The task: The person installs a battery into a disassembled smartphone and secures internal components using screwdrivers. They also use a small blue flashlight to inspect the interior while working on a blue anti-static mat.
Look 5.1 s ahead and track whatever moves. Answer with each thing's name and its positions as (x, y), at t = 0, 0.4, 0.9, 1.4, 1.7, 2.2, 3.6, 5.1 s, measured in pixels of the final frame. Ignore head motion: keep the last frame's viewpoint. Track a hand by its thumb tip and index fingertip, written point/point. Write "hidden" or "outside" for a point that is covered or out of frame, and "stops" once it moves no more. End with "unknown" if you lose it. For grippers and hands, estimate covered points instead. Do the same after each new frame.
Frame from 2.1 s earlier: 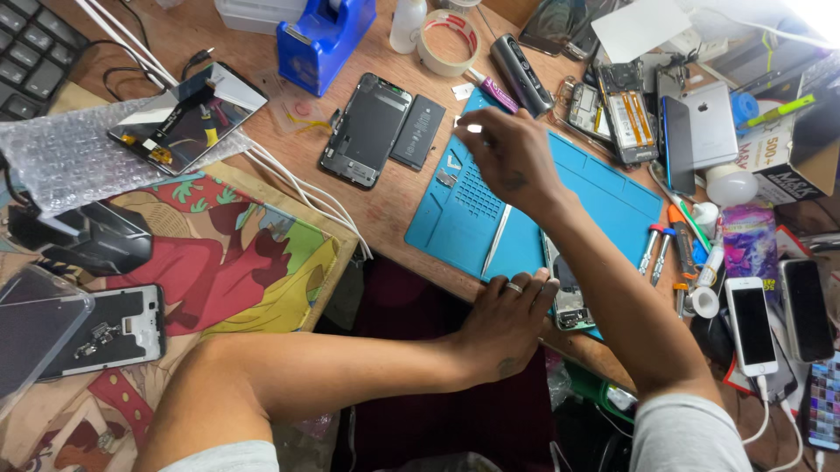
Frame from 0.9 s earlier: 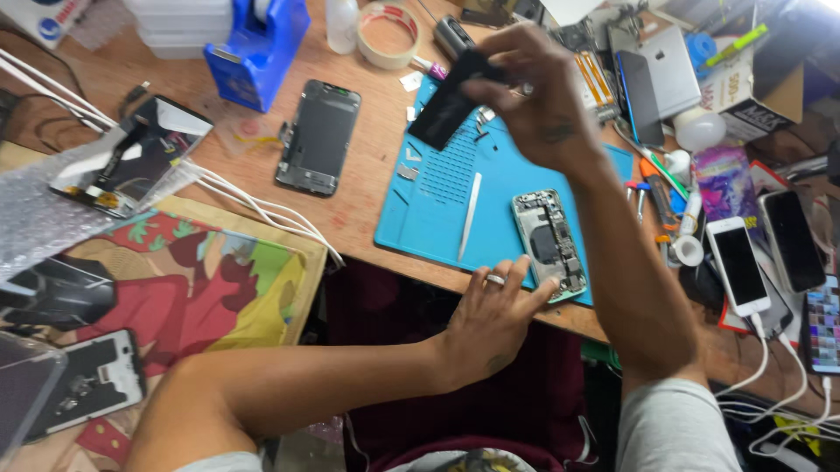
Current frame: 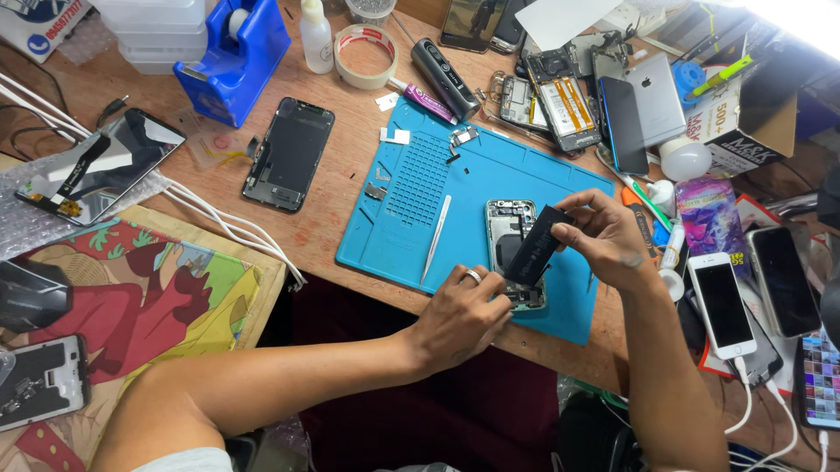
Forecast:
black phone battery: (538, 246) (540, 246) (529, 238) (516, 251) (516, 251) (513, 250) (506, 248) (506, 248)
left hand: (502, 317)/(496, 312) (506, 315)/(491, 310) (504, 313)/(495, 298) (505, 312)/(501, 282) (506, 314)/(502, 285) (505, 312)/(501, 281) (507, 314)/(525, 273) (508, 315)/(526, 278)
right hand: (557, 230)/(559, 210) (558, 223)/(562, 209) (546, 218)/(550, 204) (522, 232)/(525, 213) (516, 245)/(521, 215) (511, 243)/(515, 208) (532, 259)/(555, 258) (526, 261)/(551, 257)

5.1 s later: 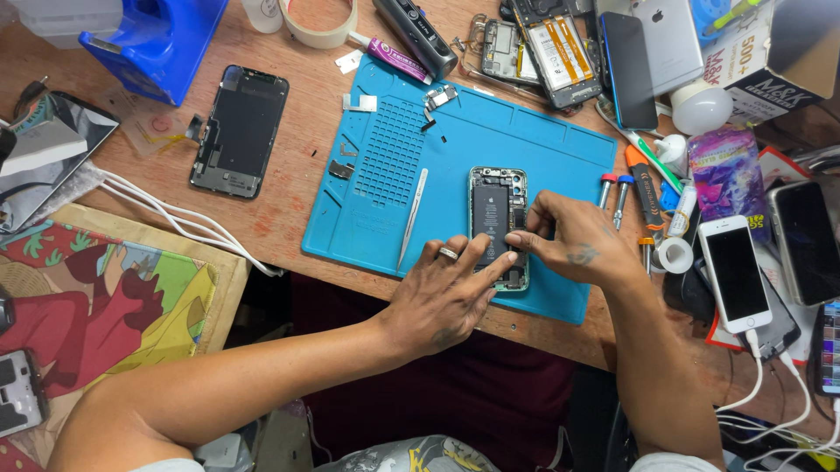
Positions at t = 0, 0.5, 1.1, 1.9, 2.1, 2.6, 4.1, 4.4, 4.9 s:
left hand: (489, 295)/(508, 256) (490, 294)/(508, 255) (490, 297)/(505, 254) (486, 286)/(501, 242) (419, 168)/(424, 162) (341, 139)/(337, 133) (342, 149)/(336, 139) stops

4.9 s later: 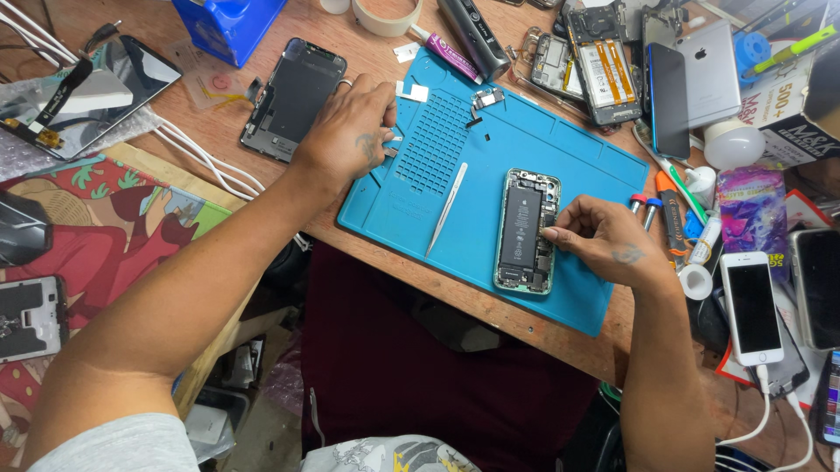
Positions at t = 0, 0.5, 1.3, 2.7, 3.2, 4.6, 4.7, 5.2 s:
small metal bracket: (395, 136) (391, 136) (452, 161) (568, 232) (554, 237) stops
left hand: (389, 140)/(387, 124) (375, 132)/(381, 125) (452, 160)/(453, 159) (506, 291)/(522, 278) (497, 323)/(523, 299) stops
right hand: (546, 234)/(557, 233) (545, 235)/(557, 233) (548, 236)/(559, 235) (568, 243)/(571, 225) (560, 249)/(557, 231) (563, 241)/(560, 230) (562, 241)/(560, 230) (555, 248)/(550, 234)

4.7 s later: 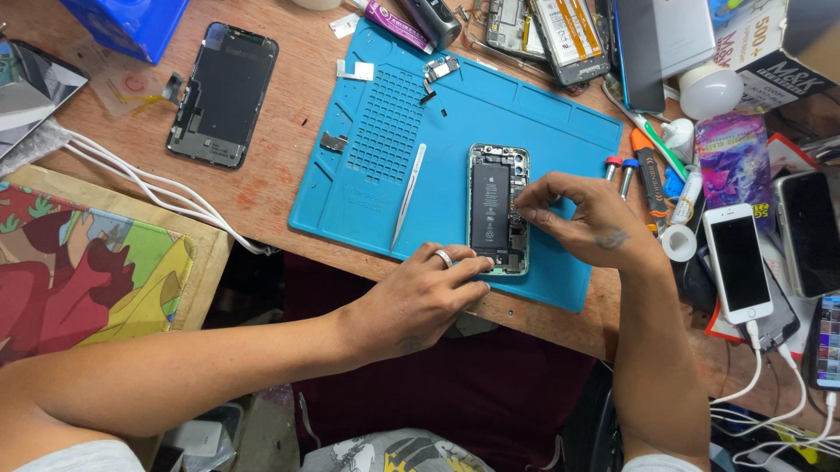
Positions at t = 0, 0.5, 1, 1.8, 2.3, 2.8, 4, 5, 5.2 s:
right hand: (523, 216)/(521, 205) (516, 225)/(510, 210) (517, 227)/(510, 215) (519, 223)/(504, 208) (518, 220)/(526, 208) (518, 228)/(527, 217) (517, 234)/(526, 227) (513, 229)/(533, 225) (511, 229)/(533, 228)

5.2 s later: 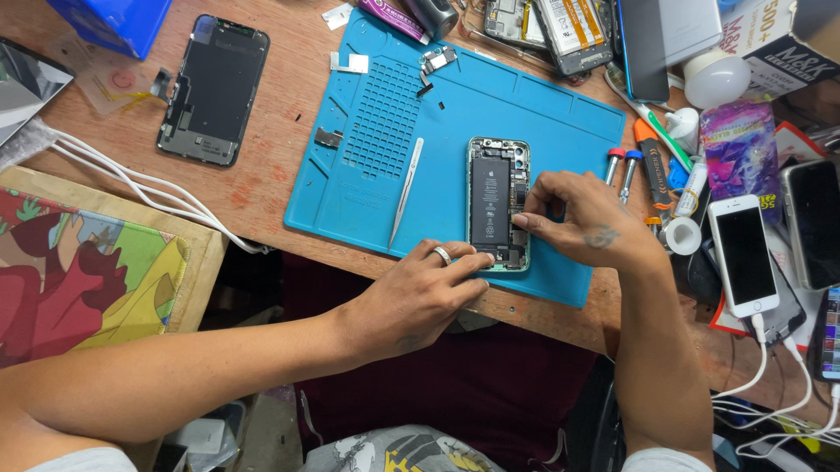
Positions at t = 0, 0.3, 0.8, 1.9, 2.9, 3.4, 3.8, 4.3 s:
blue-capped precision screwdriver: (627, 178) (627, 178) (627, 178) (627, 178) (627, 178) (618, 192) (629, 186) (660, 141)
red-capped precision screwdriver: (612, 167) (612, 167) (612, 167) (598, 208) (598, 189) stops
left hand: (456, 307)/(480, 284) (456, 303)/(479, 284) (456, 304)/(479, 283) (452, 301)/(475, 283) outside (476, 316)/(470, 299) (471, 306)/(482, 285) (463, 308)/(474, 286)
right hand: (512, 223)/(534, 222) (513, 223)/(534, 223) (514, 223)/(538, 224) (580, 170)/(594, 179) (615, 180)/(643, 169) (619, 183)/(654, 170) (625, 183)/(658, 157) (651, 144)/(685, 98)

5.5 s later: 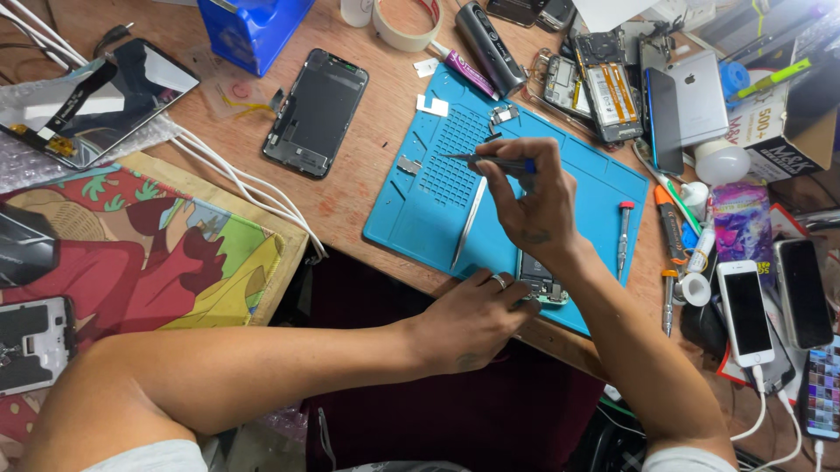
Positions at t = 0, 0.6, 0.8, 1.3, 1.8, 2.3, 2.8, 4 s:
blue-capped precision screwdriver: (491, 160) (467, 158) (470, 159) (469, 153) (470, 151) (612, 193) (642, 255) (595, 272)
left hand: (506, 337)/(535, 302) (499, 339)/(525, 307) (501, 336)/(523, 308) (504, 334)/(523, 309) (503, 333)/(525, 307) (520, 300)/(523, 290) (520, 294)/(536, 274) (540, 293)/(536, 274)
right hand: (486, 166)/(510, 152) (462, 162)/(485, 148) (464, 161)/(488, 146) (464, 156)/(485, 144) (464, 155)/(486, 142) (591, 195)/(627, 181) (632, 259)/(668, 241) (600, 273)/(625, 252)

